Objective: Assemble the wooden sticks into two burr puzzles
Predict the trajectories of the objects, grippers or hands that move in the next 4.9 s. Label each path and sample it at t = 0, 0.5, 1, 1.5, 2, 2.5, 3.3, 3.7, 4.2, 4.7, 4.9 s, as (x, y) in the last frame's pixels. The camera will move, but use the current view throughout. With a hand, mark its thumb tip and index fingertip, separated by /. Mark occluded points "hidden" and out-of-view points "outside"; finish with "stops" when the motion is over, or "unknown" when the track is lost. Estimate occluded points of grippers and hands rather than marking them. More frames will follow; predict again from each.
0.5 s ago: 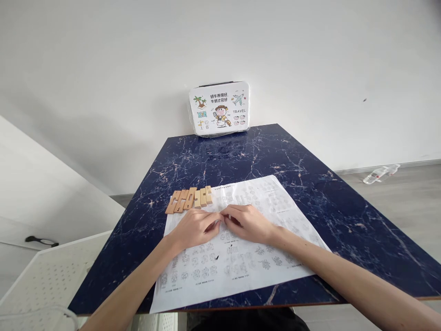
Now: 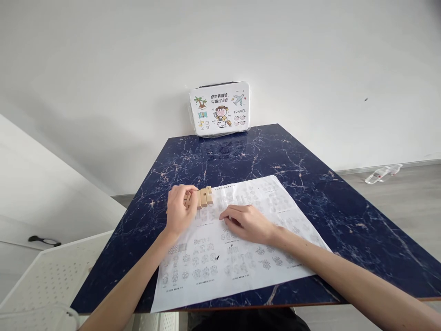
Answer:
flat wooden piece with closed slot: (191, 198) (192, 195) (188, 195) (188, 194) (186, 193) (185, 193) (195, 188) (226, 211) (230, 206) (222, 205) (223, 204)
flat notched wooden piece: hidden hidden hidden (174, 193) (175, 192) (177, 194) (184, 198) (211, 218) (216, 230) stops
flat notched wooden piece: (184, 197) (185, 195) (181, 195) (180, 195) (179, 194) (180, 193) (186, 196) (210, 213) (204, 202) (199, 218) (199, 215)
left hand: (194, 193)/(196, 193) (190, 194)/(187, 188) (189, 192)/(183, 186) (192, 195)/(171, 186) (189, 194)/(175, 189) (187, 193)/(182, 193) (195, 192)/(190, 198) (226, 218)/(223, 215) (211, 198)/(219, 199) (203, 189)/(216, 199) (204, 192)/(217, 199)
right hand: (227, 219)/(220, 222) (227, 219)/(220, 222) (227, 219)/(220, 222) (226, 219)/(220, 222) (227, 220)/(220, 223) (227, 220)/(220, 223) (225, 217)/(220, 216) (226, 205)/(231, 214) (235, 189)/(239, 201) (231, 194)/(234, 203) (233, 192)/(236, 202)

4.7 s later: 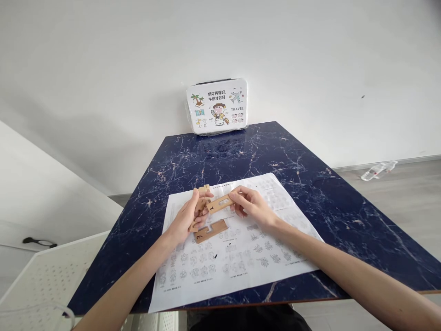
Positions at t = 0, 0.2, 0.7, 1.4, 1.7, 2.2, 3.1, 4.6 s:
flat wooden piece with closed slot: (220, 204) (221, 203) (227, 194) (226, 195) (227, 191) (223, 187) (216, 196) (218, 197)
flat notched wooden piece: (211, 231) (211, 231) (211, 231) (214, 233) (205, 206) (210, 202) (209, 205) (209, 197)
flat notched wooden piece: (196, 217) (196, 215) (210, 218) (215, 216) stops
left hand: (200, 188)/(214, 198) (202, 191)/(215, 198) (222, 217)/(231, 211) (226, 238)/(214, 233) (210, 208)/(213, 217) (214, 205)/(220, 200) (217, 206)/(217, 217) (220, 205)/(222, 216)
right hand: (228, 192)/(232, 202) (230, 191)/(234, 200) (237, 184)/(240, 196) (236, 186)/(241, 197) (238, 184)/(240, 196) (231, 192)/(234, 195) (230, 205)/(223, 204) (228, 204)/(227, 205)

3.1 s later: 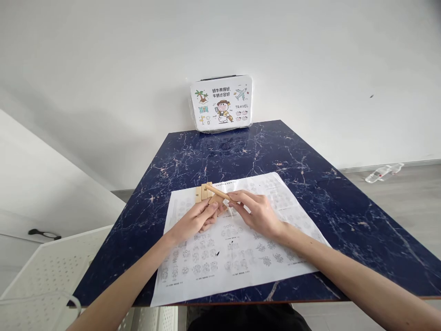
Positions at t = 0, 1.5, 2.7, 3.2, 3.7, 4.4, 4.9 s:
flat wooden piece with closed slot: (219, 193) (221, 194) (217, 194) (212, 193) (205, 194) (206, 193) (210, 196)
flat notched wooden piece: (214, 201) (217, 193) (220, 192) (217, 188) (212, 200) (210, 201) (212, 206)
flat notched wooden piece: (220, 211) (220, 211) (220, 211) (220, 211) (214, 216) (237, 197) (236, 190)
left hand: (220, 203)/(220, 215) (223, 203)/(224, 213) (206, 196)/(207, 203) (208, 192)/(215, 192) (202, 188)/(208, 197) (202, 187)/(207, 196) (207, 189)/(212, 197)
right hand: (233, 203)/(226, 201) (231, 202)/(230, 202) (230, 195)/(233, 197) (226, 201)/(226, 207) (223, 218)/(220, 214) (237, 185)/(237, 192) (236, 187)/(230, 189)

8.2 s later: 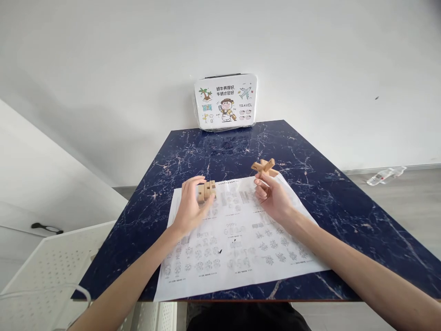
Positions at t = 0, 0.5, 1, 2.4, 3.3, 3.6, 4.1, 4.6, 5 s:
flat wooden piece with closed slot: (265, 169) (279, 177) stops
flat notched wooden piece: (265, 169) (280, 177) stops
flat notched wooden piece: (265, 169) (280, 177) stops
pale notched wooden stick: (201, 193) (203, 193) (210, 205) (197, 196) (209, 192) (215, 192) (216, 188) (213, 194) (213, 194)
pale notched wooden stick: (207, 190) (207, 191) (217, 204) (218, 205) (218, 205) (218, 205) (218, 205) (218, 205) (222, 199)
pale notched wooden stick: (212, 188) (213, 190) (224, 205) (234, 194) (232, 190) (228, 190) (229, 189) stops
left hand: (212, 195)/(207, 183) (219, 200)/(210, 177) (230, 219)/(224, 188) (189, 176)/(201, 208) (214, 192)/(223, 195) (214, 191)/(219, 209) (216, 193)/(210, 208) (214, 201)/(205, 205) (220, 205)/(215, 207)
right hand: (259, 172)/(261, 177) (264, 169)/(265, 179) (238, 188)/(241, 196) (236, 187)/(239, 201) (238, 191)/(228, 188) (236, 196)/(229, 196) (237, 192)/(238, 195) (238, 188)/(240, 195) (238, 188)/(240, 194)

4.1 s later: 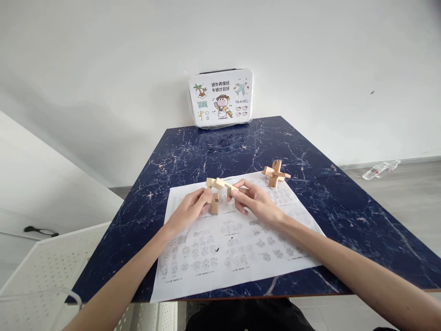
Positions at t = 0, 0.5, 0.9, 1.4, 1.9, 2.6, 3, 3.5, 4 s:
pale notched wooden stick: (214, 204) (214, 204) (218, 197) (220, 197) (224, 200) (221, 201) (219, 192) stops
pale notched wooden stick: (225, 188) (227, 184) (227, 185) (232, 178) (228, 182) (224, 189) (219, 199) stops
left hand: (212, 191)/(206, 207) (210, 199)/(201, 204) (216, 203)/(211, 206) (215, 192)/(216, 212) (225, 206)/(225, 216) (227, 213)/(229, 217) (226, 206)/(230, 214) (225, 206)/(227, 198) (225, 205)/(227, 200)
right hand: (232, 190)/(234, 193) (234, 186)/(236, 193) (234, 186)/(236, 192) (237, 185)/(233, 183) (235, 187)/(230, 188) (230, 195)/(230, 193) (225, 204)/(226, 200) (226, 204)/(230, 201) (225, 206)/(230, 204)

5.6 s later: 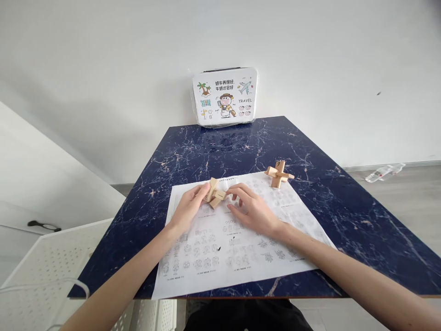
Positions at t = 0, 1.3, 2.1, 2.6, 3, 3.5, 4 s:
pale notched wooden stick: hidden (241, 190) (227, 195) (227, 197) stops
pale notched wooden stick: (211, 190) (217, 197) (220, 197) (220, 199) (222, 199) (223, 200) (225, 203)
left hand: (210, 184)/(215, 195) (220, 194)/(222, 189) (221, 194)/(219, 187) (220, 195)/(219, 186) (222, 197)/(223, 186) (228, 211)/(223, 187) (229, 215)/(224, 189)
right hand: (230, 205)/(225, 196) (239, 182)/(240, 194) (231, 192)/(237, 199) (230, 199)/(231, 196) (229, 199)/(233, 193) (232, 195)/(229, 195) (230, 202)/(229, 192)

